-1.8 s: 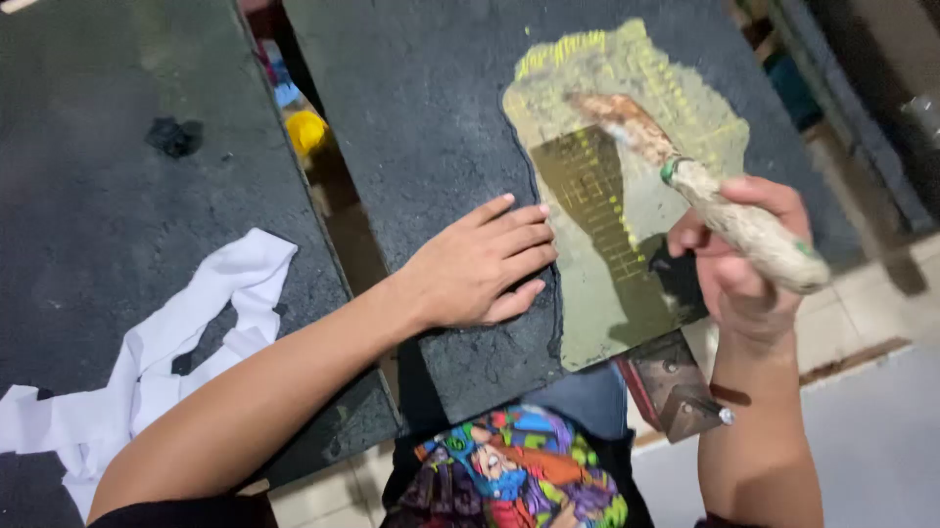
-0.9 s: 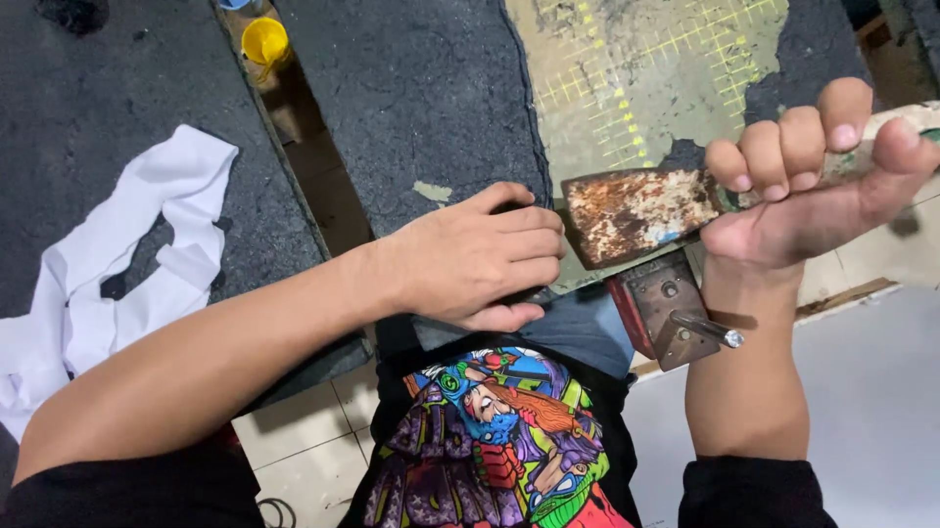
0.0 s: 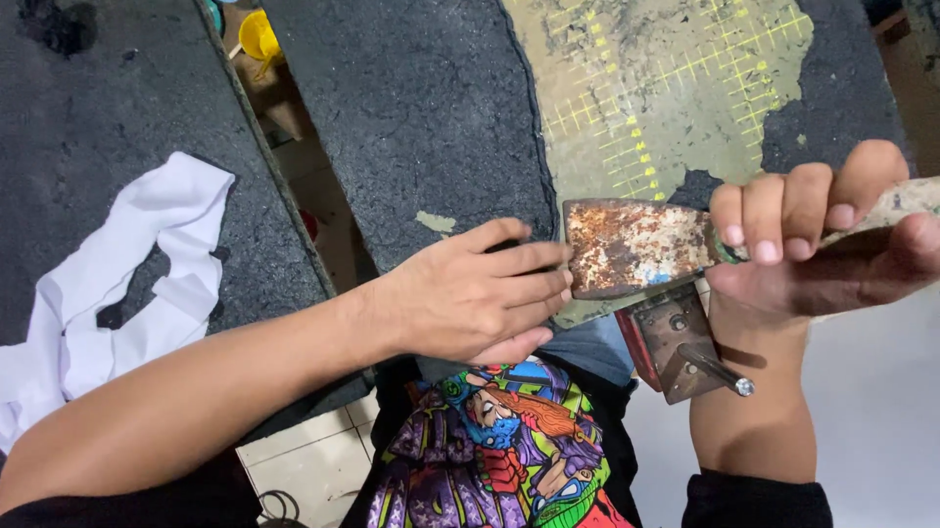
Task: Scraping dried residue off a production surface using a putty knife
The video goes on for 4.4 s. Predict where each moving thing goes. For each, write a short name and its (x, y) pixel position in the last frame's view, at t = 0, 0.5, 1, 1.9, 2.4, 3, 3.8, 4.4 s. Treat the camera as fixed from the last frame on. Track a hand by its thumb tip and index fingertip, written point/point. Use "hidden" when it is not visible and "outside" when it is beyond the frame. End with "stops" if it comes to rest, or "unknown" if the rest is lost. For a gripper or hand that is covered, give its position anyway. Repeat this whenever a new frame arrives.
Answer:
rusty putty knife: (708, 239) (706, 233) (705, 237) (703, 228) (706, 233) (706, 229) (702, 236) (730, 260)
left hand: (551, 336)/(560, 294) (561, 328)/(531, 309) (539, 291)/(568, 273) (563, 304)/(535, 286) (556, 310)/(521, 289) (567, 305)/(532, 284) (564, 302)/(523, 287) (522, 355)/(566, 292)
right hand: (912, 226)/(840, 227) (910, 191)/(826, 189) (901, 185)/(826, 189) (894, 225)/(826, 207) (881, 226)/(826, 223) (867, 222)/(811, 228) (853, 240)/(805, 238) (892, 254)/(864, 257)

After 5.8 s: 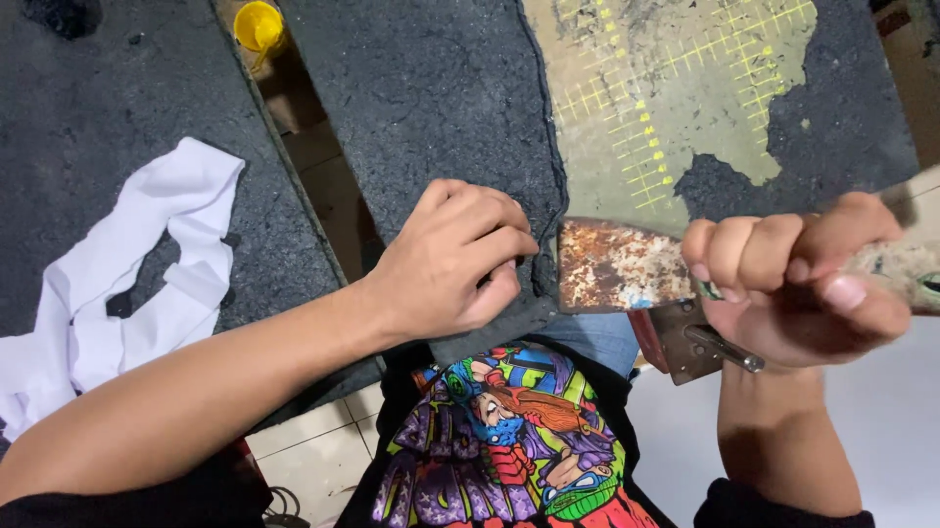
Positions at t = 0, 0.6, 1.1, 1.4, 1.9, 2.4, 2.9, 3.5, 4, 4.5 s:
rusty putty knife: (687, 271) (681, 272) (681, 279) (703, 287) (690, 289) (699, 281) (685, 291) (693, 288) (697, 282) (696, 265)
left hand: (506, 251)/(527, 250) (504, 256)/(546, 237) (495, 252)/(548, 227) (491, 252)/(543, 229) (489, 248)/(544, 224) (484, 250)/(540, 225) (484, 245)/(543, 223) (484, 246)/(543, 224) (480, 244)/(543, 220) (479, 240)/(526, 192)
right hand: (830, 291)/(812, 280) (810, 300)/(803, 284) (802, 313)/(801, 300) (848, 319)/(834, 300) (834, 338)/(824, 311) (844, 291)/(831, 285) (816, 324)/(810, 300) (823, 324)/(818, 301) (825, 306)/(820, 294) (821, 288)/(829, 269)

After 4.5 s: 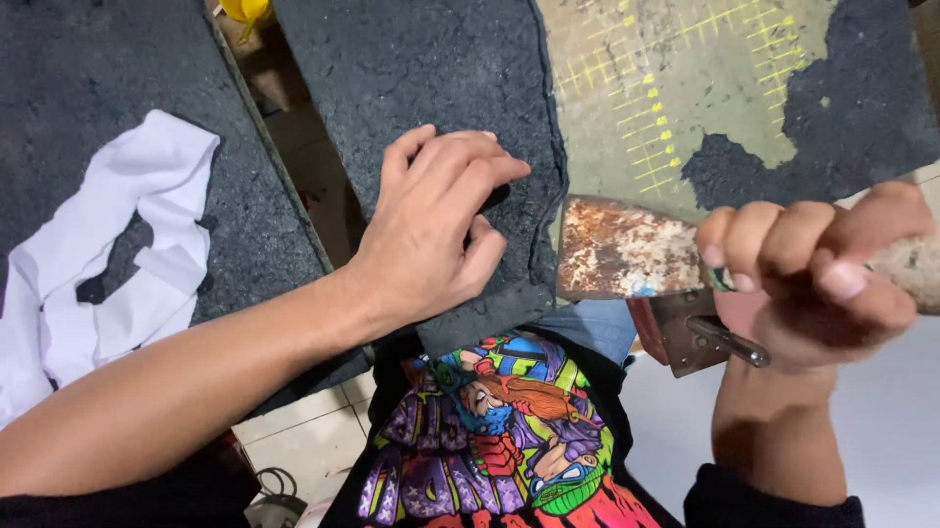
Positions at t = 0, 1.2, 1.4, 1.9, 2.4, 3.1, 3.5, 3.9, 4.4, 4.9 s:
rusty putty knife: (699, 255) (698, 258) (720, 258) (697, 254) (690, 258) (862, 206) (801, 210) (741, 245) (728, 269) (724, 270)
left hand: (469, 225)/(519, 174) (486, 240)/(536, 192) (483, 242)/(533, 192) (476, 235)/(530, 194) (476, 232)/(539, 189) (482, 245)/(535, 205) (514, 345)/(557, 304) (533, 344)/(556, 300) (514, 353)/(542, 302) (507, 343)/(529, 305)
right hand: (832, 283)/(841, 262) (829, 281)/(833, 265) (857, 281)/(873, 272) (826, 270)/(832, 256) (801, 287)/(817, 269) outside outside outside/(923, 264) (914, 308)/(900, 316) (920, 302)/(891, 320)

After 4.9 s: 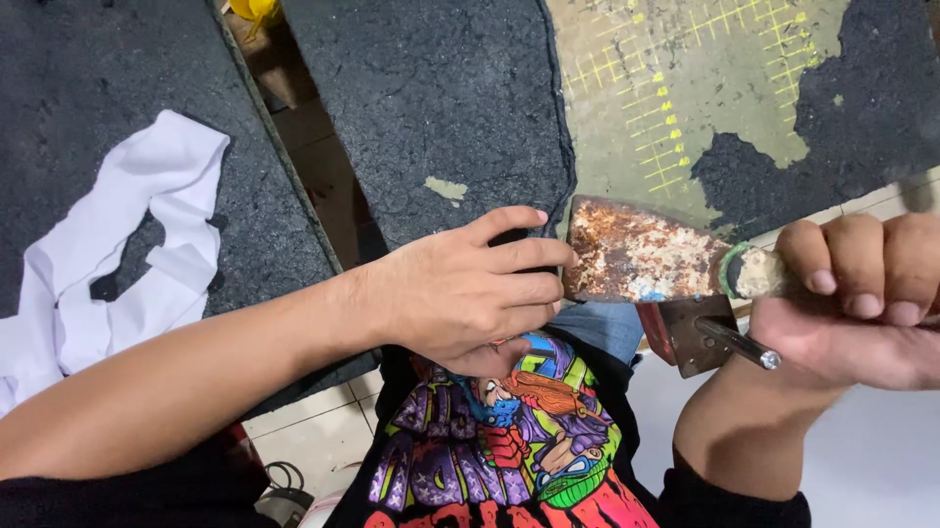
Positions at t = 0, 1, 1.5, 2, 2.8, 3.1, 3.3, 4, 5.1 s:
rusty putty knife: (737, 270) (728, 279) (739, 278) (739, 278) (733, 283) (737, 282) (738, 288) (751, 274) (764, 239)
left hand: (517, 343)/(539, 305) (528, 321)/(515, 293) (535, 306)/(542, 276) (532, 311)/(553, 277) (508, 201)/(529, 135) (512, 176)/(524, 100) (502, 181)/(523, 105) (494, 182)/(519, 112) (515, 332)/(557, 284)
right hand: outside/(910, 322) outside/(921, 318) (904, 331)/(924, 322) (907, 314)/(901, 329) outside/(932, 337) outside/(921, 338) outside/(884, 334) outside/(916, 319) outside/(930, 299)

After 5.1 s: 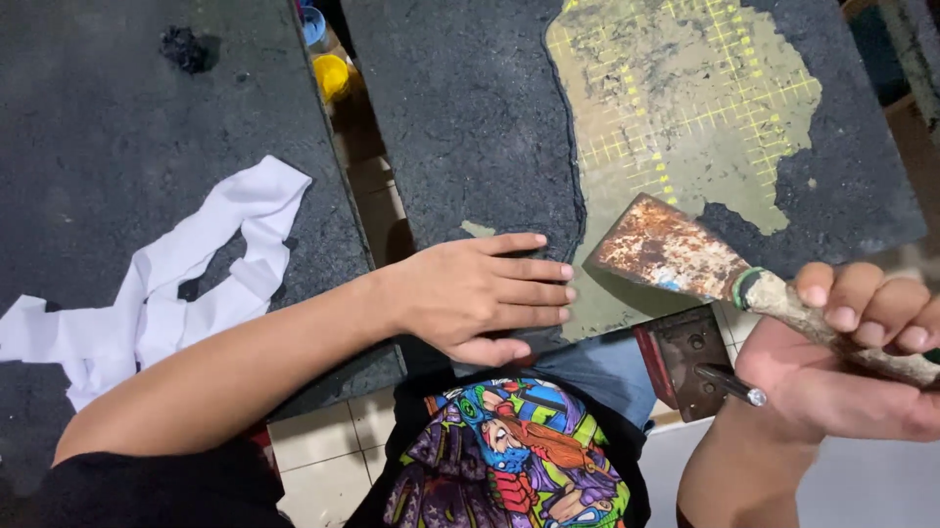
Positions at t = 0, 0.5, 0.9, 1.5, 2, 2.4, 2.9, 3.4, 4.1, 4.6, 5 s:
rusty putty knife: (752, 289) (747, 293) (759, 291) (763, 292) (758, 291) (765, 289) (768, 277) (777, 274) (731, 224) (731, 237) (725, 225)
left hand: (529, 352)/(568, 315) (538, 342)/(527, 313) (528, 348)/(589, 301) (530, 316)/(591, 283) (555, 326)/(580, 257) (550, 302)/(568, 258) (545, 323)/(598, 235) (556, 284)/(582, 236) (540, 208)/(526, 217) stops
right hand: outside/(902, 349) (936, 370)/(886, 354) (938, 370)/(890, 356) outside/(892, 359) outside/(913, 351) outside/(920, 352) outside/(932, 339) (920, 303)/(934, 326) outside/(895, 227) (915, 231)/(896, 251) outside/(883, 234)

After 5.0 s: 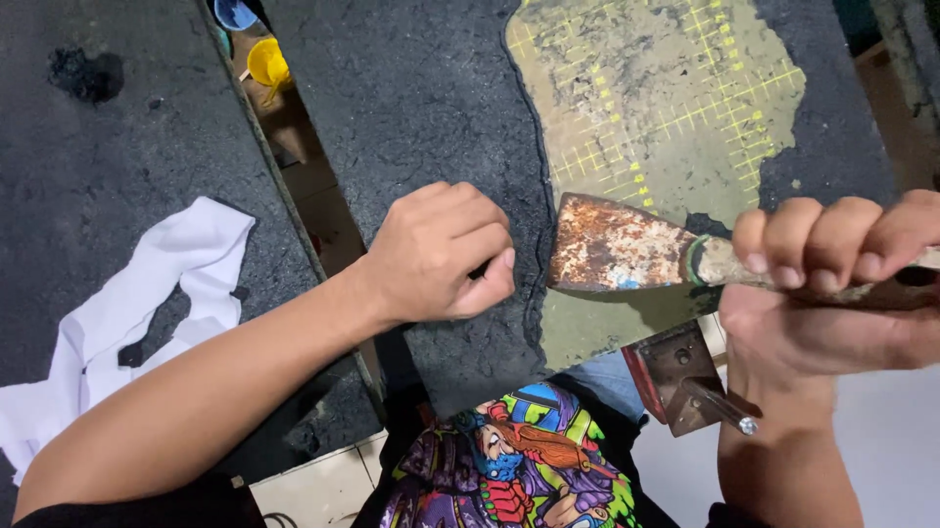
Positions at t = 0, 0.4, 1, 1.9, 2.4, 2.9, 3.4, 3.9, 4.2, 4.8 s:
rusty putty knife: (703, 260) (714, 256) (700, 263) (696, 265) (696, 260) (810, 272) (736, 255) (748, 246) (763, 255) (766, 256)
left hand: (510, 246)/(491, 253) (513, 256)/(492, 259) (517, 252)/(494, 255) (504, 248)/(485, 255) (504, 247)/(483, 255) (516, 275)/(525, 257) (526, 282)/(546, 245) (536, 296)/(582, 218) (538, 277)/(558, 219) (531, 269)/(538, 230)
right hand: outside/(867, 268) outside/(892, 270) outside/(866, 269) outside/(854, 270) outside/(855, 265) (903, 317)/outside outside/(911, 273) outside/(930, 267) outside outside

